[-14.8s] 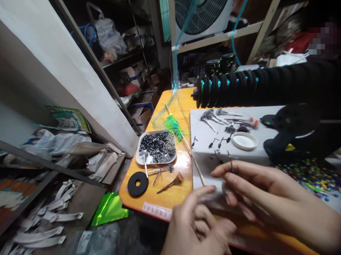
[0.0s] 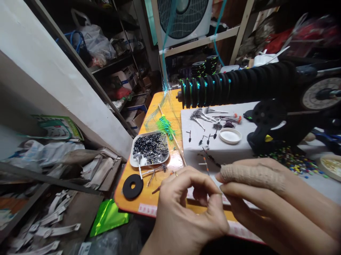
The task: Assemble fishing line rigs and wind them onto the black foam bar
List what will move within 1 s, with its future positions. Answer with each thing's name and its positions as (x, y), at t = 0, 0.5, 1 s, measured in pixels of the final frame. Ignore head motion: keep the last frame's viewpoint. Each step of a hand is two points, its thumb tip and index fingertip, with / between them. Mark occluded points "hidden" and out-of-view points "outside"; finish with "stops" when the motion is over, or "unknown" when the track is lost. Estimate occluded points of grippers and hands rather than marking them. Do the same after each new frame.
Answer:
left hand: (210, 194)/(216, 200) (227, 201)/(216, 195) (218, 201)/(221, 196)
right hand: (232, 198)/(215, 192) (228, 197)/(217, 190) (233, 198)/(234, 205)

